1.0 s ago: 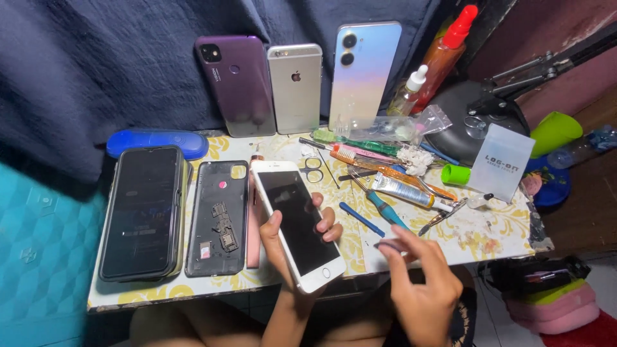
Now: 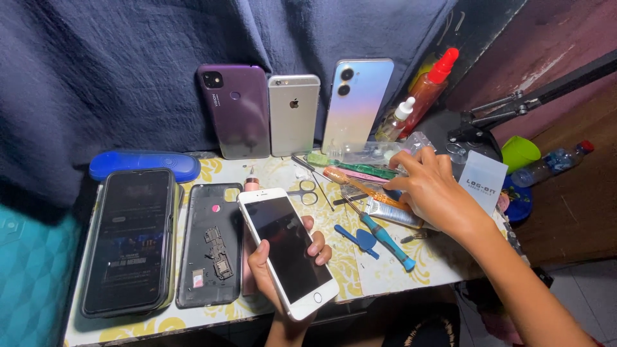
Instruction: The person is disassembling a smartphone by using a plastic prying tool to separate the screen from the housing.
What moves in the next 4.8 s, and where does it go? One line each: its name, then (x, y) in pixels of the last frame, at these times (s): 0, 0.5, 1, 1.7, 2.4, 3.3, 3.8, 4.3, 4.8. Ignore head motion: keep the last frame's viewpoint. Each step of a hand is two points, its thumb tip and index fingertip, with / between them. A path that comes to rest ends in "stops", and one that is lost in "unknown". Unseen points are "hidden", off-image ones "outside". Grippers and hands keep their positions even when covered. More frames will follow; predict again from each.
blue rounded plastic prying pick: hidden hidden hidden (329, 305) (310, 332) (312, 329) (316, 329) (319, 329) (313, 332)
left hand: (266, 242)/(298, 222) (266, 243)/(300, 222) (267, 242)/(303, 224) (261, 246)/(294, 222) (256, 247)/(294, 226) (272, 246)/(298, 226) (279, 248)/(302, 224) (281, 250)/(302, 227) (285, 248)/(303, 224)
right hand: (408, 195)/(390, 190) (412, 190)/(384, 186) (399, 197)/(402, 200) (328, 312)/(329, 303) (310, 341)/(310, 339) (310, 342)/(311, 334) (316, 345)/(314, 334) (317, 344)/(316, 332) outside/(310, 337)

